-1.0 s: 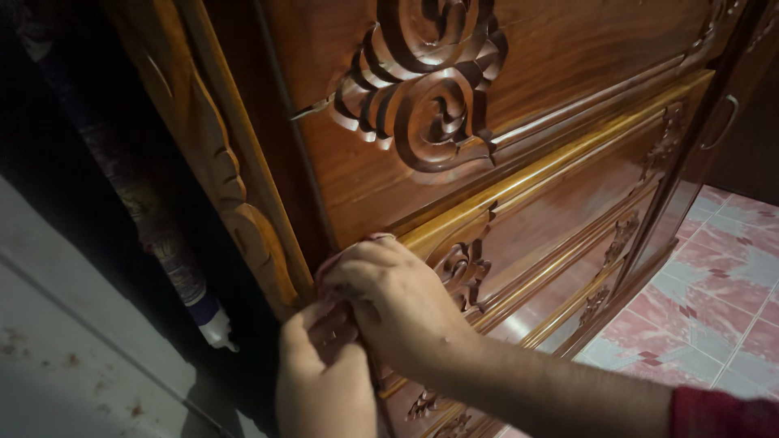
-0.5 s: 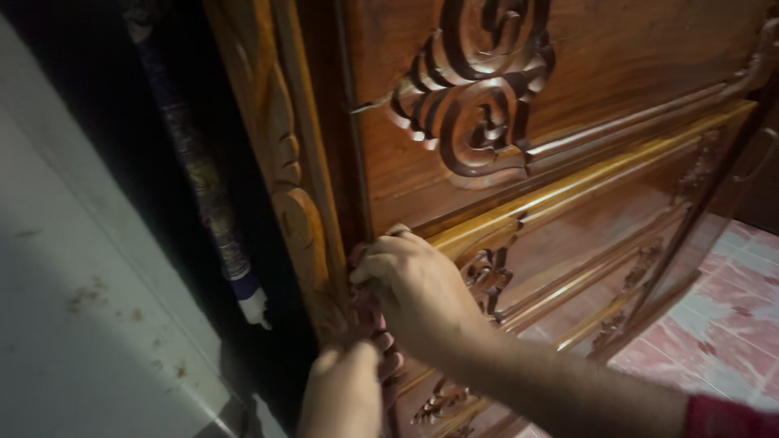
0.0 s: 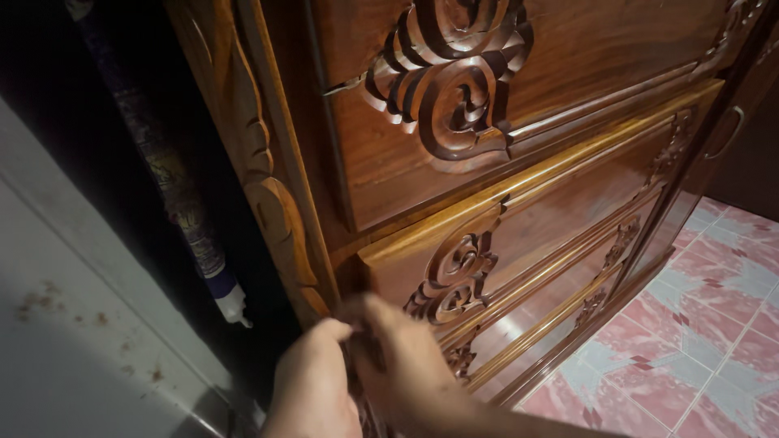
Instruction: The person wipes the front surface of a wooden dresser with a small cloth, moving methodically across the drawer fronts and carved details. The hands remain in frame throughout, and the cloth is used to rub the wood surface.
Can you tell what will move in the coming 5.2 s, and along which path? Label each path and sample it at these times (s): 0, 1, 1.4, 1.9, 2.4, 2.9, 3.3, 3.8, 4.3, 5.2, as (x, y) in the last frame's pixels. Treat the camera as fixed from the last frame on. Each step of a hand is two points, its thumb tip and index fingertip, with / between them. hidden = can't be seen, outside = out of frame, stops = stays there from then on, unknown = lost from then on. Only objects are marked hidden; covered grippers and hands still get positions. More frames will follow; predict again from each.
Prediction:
small red patterned cloth: (363, 347) (380, 328) (380, 306) (379, 323) (386, 339) (399, 329) (387, 352) (384, 340) (382, 348) (385, 361)
left hand: (340, 323)/(355, 324) (366, 321)/(364, 318) (362, 284)/(358, 282) (370, 309)/(364, 306) (383, 327)/(375, 320) (399, 309)/(393, 299) (392, 336)/(385, 332) (389, 326)/(385, 326) (391, 331)/(386, 325) (392, 358)/(385, 343)
right hand: (358, 344)/(342, 313) (408, 260)/(391, 250) (437, 247)/(408, 222) (442, 256)/(409, 228) (444, 257)/(412, 224) (462, 273)/(418, 228) (462, 277)/(406, 231) (464, 276)/(411, 228) (447, 269)/(394, 229) (458, 279)/(403, 239)

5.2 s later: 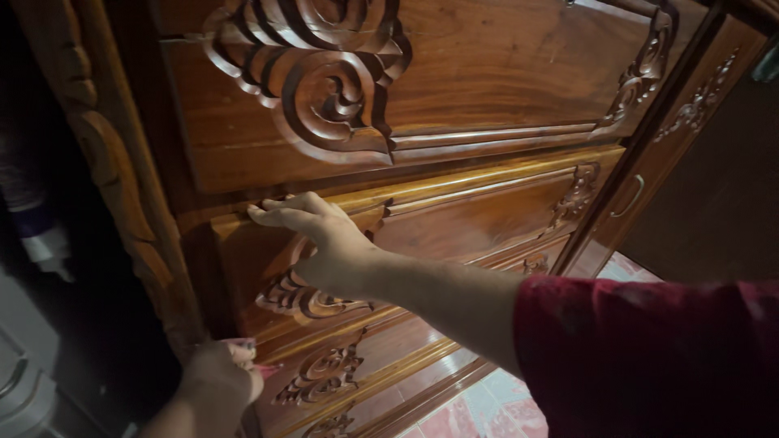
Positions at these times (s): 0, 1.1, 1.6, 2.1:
small red patterned cloth: (245, 356) (313, 308) (378, 288) (431, 164)
left hand: (253, 354)/(251, 337) (256, 367)/(259, 350) (261, 323)/(274, 328) (328, 204)/(337, 188)
right hand: (310, 267)/(253, 211) (316, 320)/(307, 315) (383, 254)/(376, 258) (414, 177)/(418, 169)

